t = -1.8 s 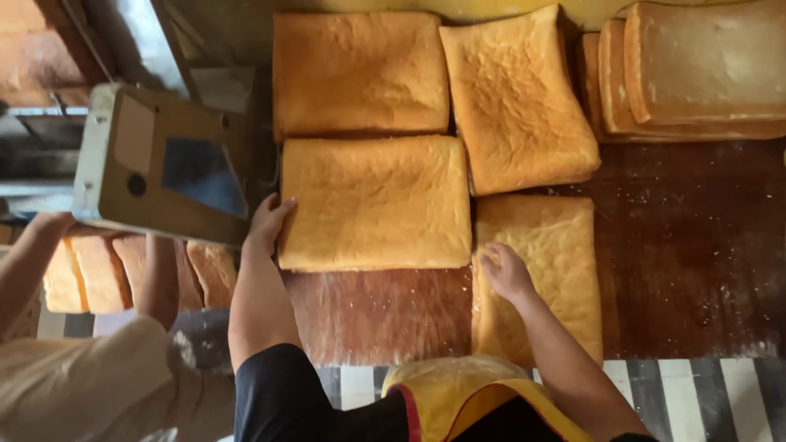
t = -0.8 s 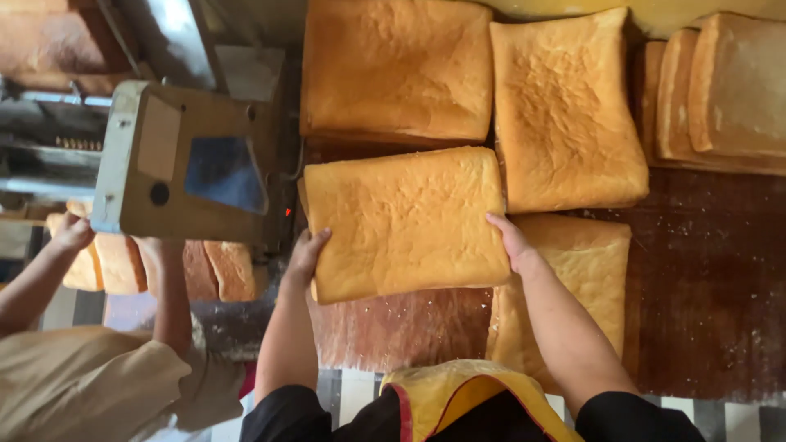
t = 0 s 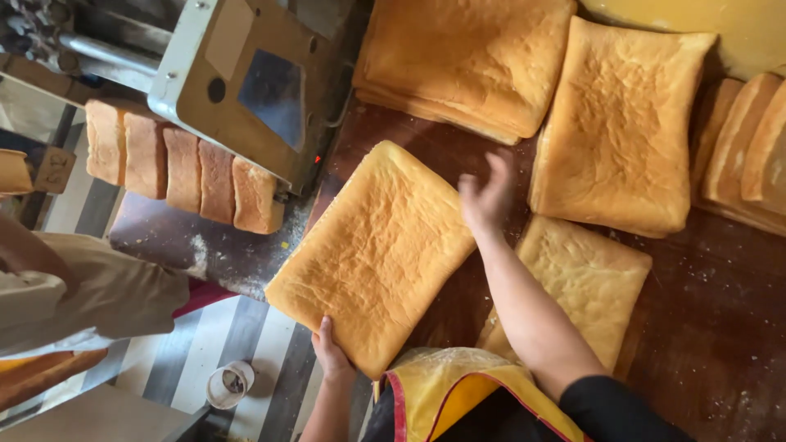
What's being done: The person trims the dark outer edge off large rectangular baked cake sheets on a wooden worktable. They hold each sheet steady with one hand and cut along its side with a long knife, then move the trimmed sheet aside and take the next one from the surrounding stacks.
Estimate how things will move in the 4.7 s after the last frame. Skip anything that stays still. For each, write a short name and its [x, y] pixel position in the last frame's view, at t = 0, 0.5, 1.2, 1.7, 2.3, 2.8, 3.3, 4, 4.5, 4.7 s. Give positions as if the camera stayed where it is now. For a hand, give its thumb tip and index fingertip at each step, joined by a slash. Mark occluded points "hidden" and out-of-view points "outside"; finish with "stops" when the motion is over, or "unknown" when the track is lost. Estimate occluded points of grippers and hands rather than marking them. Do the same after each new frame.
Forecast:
thick stack of golden cake sheets: [372, 255] [394, 245] [384, 204] [396, 190] stops
pale dimpled cake sheet: [571, 301] [571, 301] [571, 301] [569, 333] [574, 326] [491, 301] [466, 280] [465, 249] stops
left hand: [327, 318]/[331, 308] [342, 302]/[345, 289] [369, 291]/[365, 283] [489, 365]/[486, 345] [521, 361]/[502, 341] [432, 355]/[422, 334] [410, 334]/[404, 329] [437, 329]/[433, 331] [586, 430]/[586, 431] [637, 420]/[623, 402]
right hand: [466, 176]/[492, 153] [477, 217]/[468, 221] [560, 314]/[566, 299] [602, 391]/[611, 398] [613, 392]/[600, 381] [533, 366]/[533, 342] [514, 351]/[514, 339] [580, 427]/[581, 419] outside outside

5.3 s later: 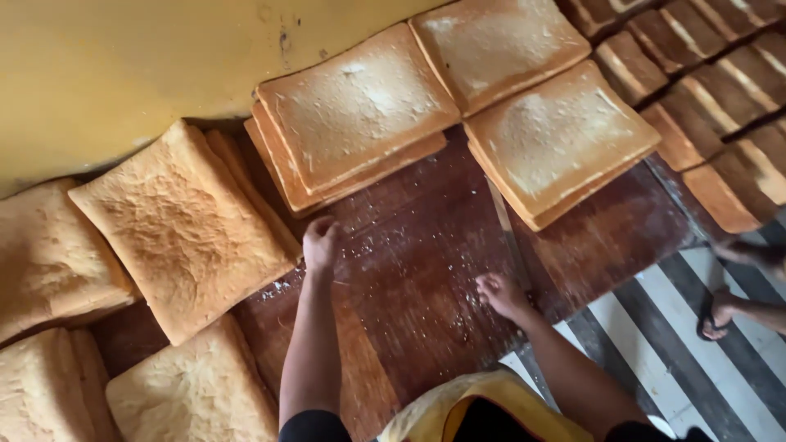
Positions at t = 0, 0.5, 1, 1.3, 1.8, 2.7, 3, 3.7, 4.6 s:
golden cake sheet with pale underside: [356, 108] [356, 95] [375, 121] [434, 228] [447, 300] [447, 334] [428, 335] [428, 335] [395, 326]
long knife: [506, 231] [506, 231] [506, 231] [506, 231] [506, 231] [510, 215] [495, 216] [350, 336] [408, 374]
left hand: [337, 223]/[335, 219] [329, 161]/[306, 173] [346, 200]/[325, 203] [381, 290]/[377, 281] [360, 316]/[326, 323] [425, 410]/[396, 428] [428, 417]/[409, 421] [434, 440]/[416, 433] outside
right hand: [480, 280]/[476, 279] [440, 81]/[449, 68] [455, 129]/[456, 106] [521, 217]/[510, 212] [497, 236]/[504, 205] [535, 291]/[532, 253] [519, 272]/[508, 254] [447, 370]/[430, 358] [380, 368]/[357, 339]

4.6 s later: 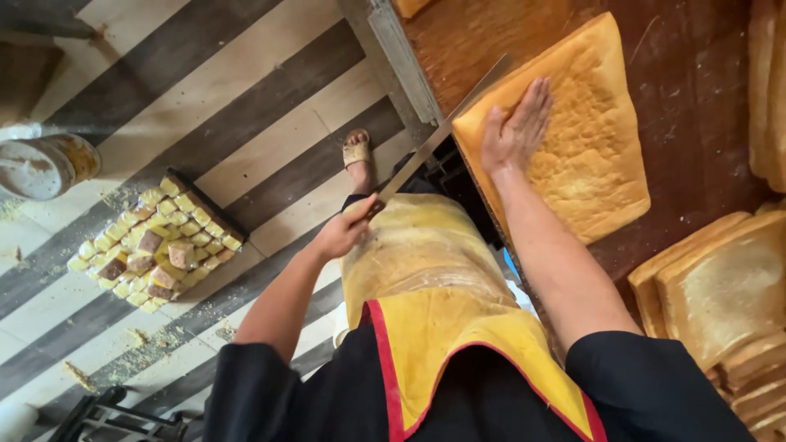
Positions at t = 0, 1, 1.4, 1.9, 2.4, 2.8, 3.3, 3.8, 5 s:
golden cake sheet with pale underside: [559, 135] [588, 123] [594, 124] [587, 152] [633, 156] [633, 152] [603, 147] [614, 142] [631, 138]
long knife: [438, 135] [538, 66] [537, 85] [506, 104] [529, 108] [550, 81] [549, 85] [551, 93] [570, 94]
left hand: [368, 221]/[378, 192] [459, 151]/[467, 124] [438, 168]/[450, 140] [418, 192]/[429, 163] [425, 188]/[441, 160] [451, 158]/[457, 134] [445, 164]/[455, 138] [447, 167]/[456, 145] [465, 159]/[477, 136]
right hand: [488, 109]/[536, 78] [499, 100]/[543, 72] [500, 96]/[543, 69] [563, 80]/[607, 53] [545, 90]/[586, 54] [544, 90]/[578, 51] [538, 84]/[567, 49] [539, 85]/[570, 47] [502, 148]/[537, 115]

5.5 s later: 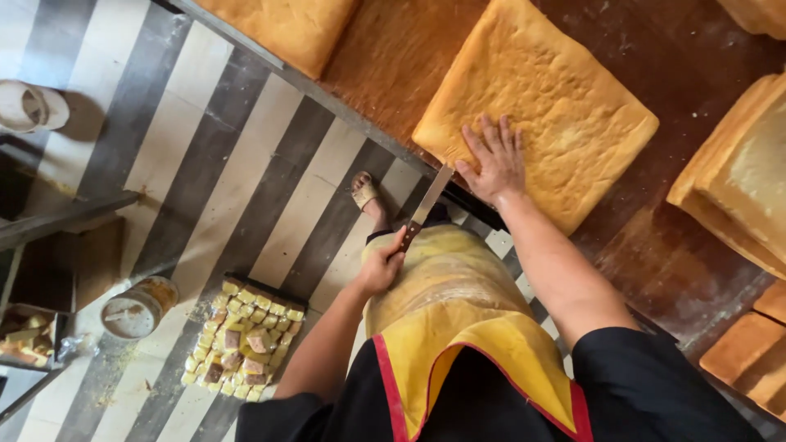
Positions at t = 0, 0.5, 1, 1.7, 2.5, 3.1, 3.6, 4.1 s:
golden cake sheet with pale underside: [536, 117] [600, 126] [672, 152] [718, 179] [695, 194] [695, 194] [648, 159] [624, 151]
long knife: [448, 169] [452, 179] [451, 194] [452, 197] [505, 126] [471, 96] [428, 179] [437, 194]
left hand: [403, 254]/[408, 225] [423, 246]/[425, 215] [432, 240]/[437, 209] [449, 224]/[454, 195] [446, 221]/[451, 191] [421, 203]/[419, 175] [401, 244]/[402, 215] [418, 250]/[419, 217]
right hand: [457, 162]/[465, 126] [453, 160]/[453, 130] [450, 164]/[450, 131] [449, 166]/[451, 132] [541, 165]/[574, 146] [485, 176]/[519, 136] [466, 192]/[475, 145] [464, 182]/[476, 141]

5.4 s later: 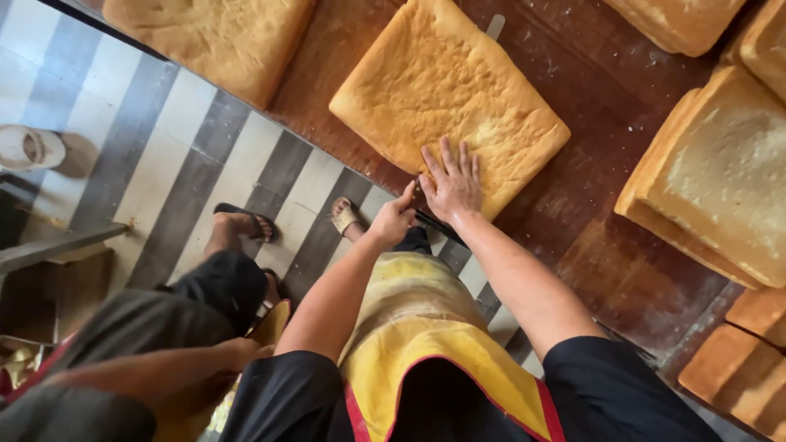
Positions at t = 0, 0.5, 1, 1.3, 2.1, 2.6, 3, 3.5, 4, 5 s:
golden cake sheet with pale underside: [450, 110] [462, 112] [461, 111] [464, 115] [484, 139] [504, 162] [520, 165] [505, 150] [491, 143] [468, 132]
long knife: [452, 110] [458, 110] [460, 117] [422, 202] [426, 199] [456, 148] [471, 137] [480, 130] [485, 138] [484, 144]
left hand: [411, 215]/[413, 183] [416, 213]/[417, 181] [416, 218]/[419, 184] [405, 244]/[410, 210] [404, 243]/[410, 210] [400, 241]/[403, 209] [424, 226]/[425, 196] [424, 218]/[423, 195] [420, 225]/[427, 193] [416, 230]/[426, 197]
right hand: [421, 177]/[424, 146] [422, 173]/[423, 146] [422, 174]/[420, 147] [422, 173]/[421, 144] [445, 178]/[452, 152] [509, 173]/[553, 150] [515, 177]/[556, 156] [516, 175]/[555, 153] [519, 171]/[555, 149] [526, 161]/[554, 142]

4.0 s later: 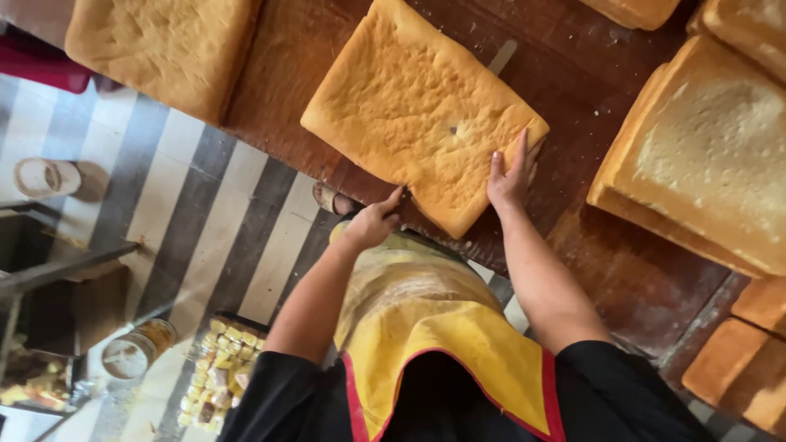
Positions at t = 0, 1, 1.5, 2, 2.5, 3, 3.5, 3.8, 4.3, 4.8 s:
golden cake sheet with pale underside: [424, 118] [420, 111] [418, 118] [422, 127] [421, 124] [417, 131] stops
long knife: [454, 123] [456, 129] [456, 142] [458, 157] [459, 158] [458, 171] [453, 176] [477, 162] [477, 163] [478, 168]
left hand: [399, 216]/[403, 183] [397, 221]/[404, 188] [392, 225]/[403, 193] [386, 231]/[399, 200] [383, 230]/[395, 201] [375, 237]/[392, 208] [373, 235]/[389, 208] [396, 224]/[408, 200] [395, 218]/[406, 198] [401, 218]/[413, 203]
right hand: [495, 152]/[528, 127] [500, 142]/[525, 119] [508, 143]/[529, 123] [514, 154]/[541, 133] [514, 145]/[539, 129] [513, 148]/[537, 129] stops

